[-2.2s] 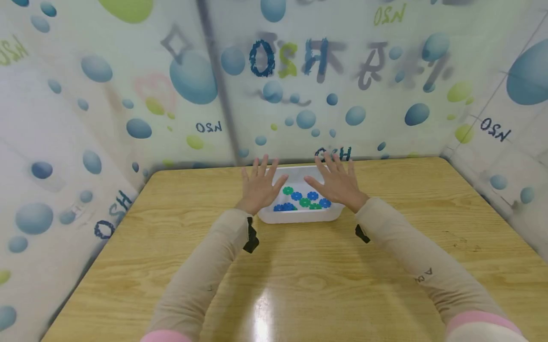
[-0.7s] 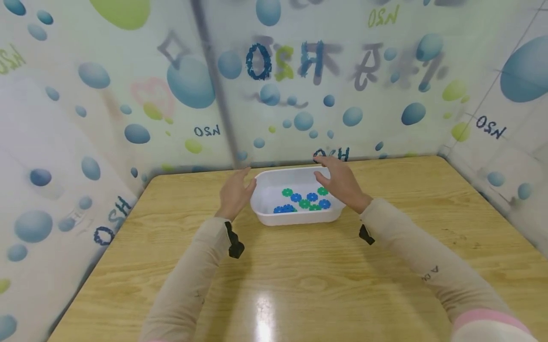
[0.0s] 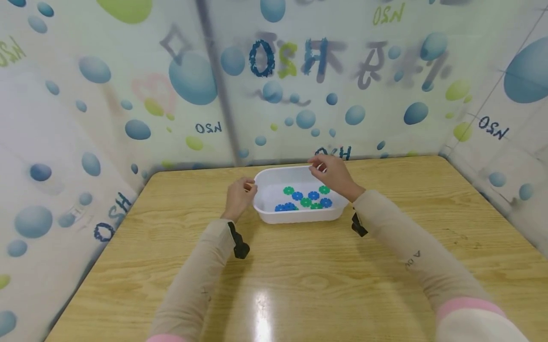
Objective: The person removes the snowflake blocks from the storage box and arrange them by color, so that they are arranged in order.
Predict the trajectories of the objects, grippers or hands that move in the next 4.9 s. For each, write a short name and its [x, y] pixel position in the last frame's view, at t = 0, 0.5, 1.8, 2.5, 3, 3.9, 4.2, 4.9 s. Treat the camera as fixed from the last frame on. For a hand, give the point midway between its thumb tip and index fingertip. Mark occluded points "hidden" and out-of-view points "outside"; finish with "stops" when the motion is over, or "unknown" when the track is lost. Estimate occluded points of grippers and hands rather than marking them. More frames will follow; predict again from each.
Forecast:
blue snowflake block: [289, 206] [289, 206] [288, 206] [288, 205] [287, 200] [274, 213] [267, 226] [265, 245]
right hand: [305, 166] [295, 179] [282, 205] [282, 204] [282, 198] [267, 210] [260, 223] [259, 242]

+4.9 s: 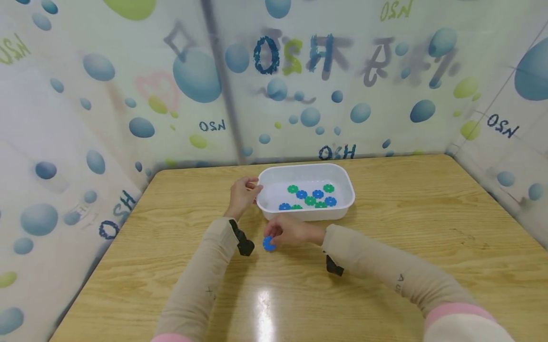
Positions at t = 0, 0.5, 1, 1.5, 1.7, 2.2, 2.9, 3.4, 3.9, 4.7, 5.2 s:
right hand: [263, 241] [263, 241] [262, 241] [263, 241] [263, 241] [265, 240] [273, 196] [276, 192] [275, 199] [277, 206] [277, 207]

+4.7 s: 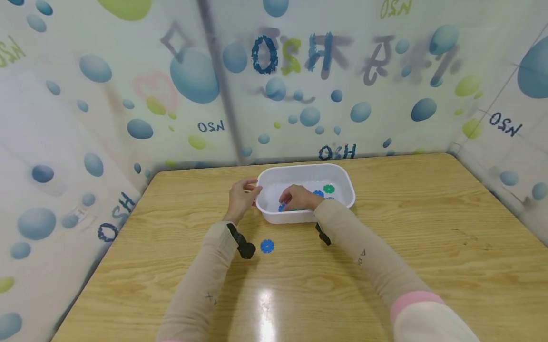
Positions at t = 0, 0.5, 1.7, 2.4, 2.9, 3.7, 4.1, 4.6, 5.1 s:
blue snowflake block: [283, 207] [283, 207] [283, 206] [283, 206] [282, 200] [285, 199] [285, 195] [281, 214] [282, 240]
right hand: [277, 207] [277, 208] [279, 209] [275, 204] [275, 197] [278, 196] [278, 192] [274, 211] [275, 237]

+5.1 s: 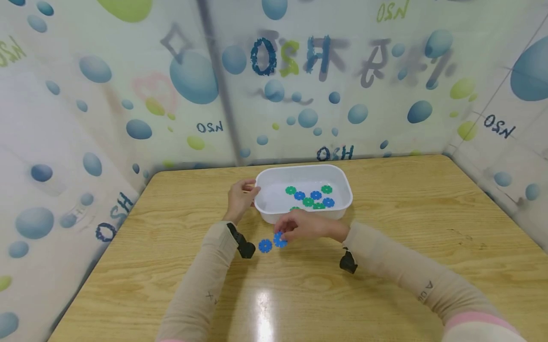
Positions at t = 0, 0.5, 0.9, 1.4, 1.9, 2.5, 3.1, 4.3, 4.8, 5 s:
right hand: [273, 236] [273, 242] [273, 241] [273, 241] [273, 242] [273, 240] [278, 233] [304, 183] [308, 187] [306, 189]

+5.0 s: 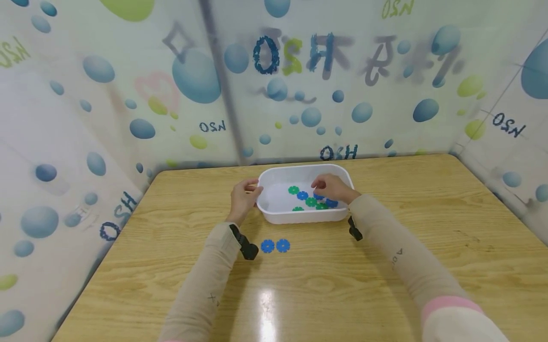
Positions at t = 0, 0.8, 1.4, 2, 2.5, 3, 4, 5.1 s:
blue snowflake block: [319, 196] [318, 194] [318, 194] [318, 193] [318, 193] [316, 190] [311, 195] [303, 242]
right hand: [309, 189] [311, 194] [312, 194] [312, 195] [312, 193] [310, 188] [306, 193] [297, 239]

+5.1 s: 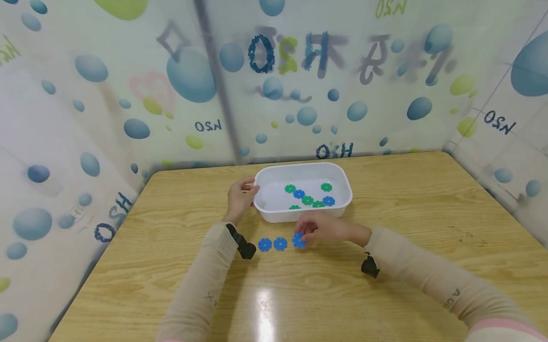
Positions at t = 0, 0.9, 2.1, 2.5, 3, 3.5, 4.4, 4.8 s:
right hand: [293, 237] [289, 239] [290, 239] [293, 236] [300, 215] [295, 188] stops

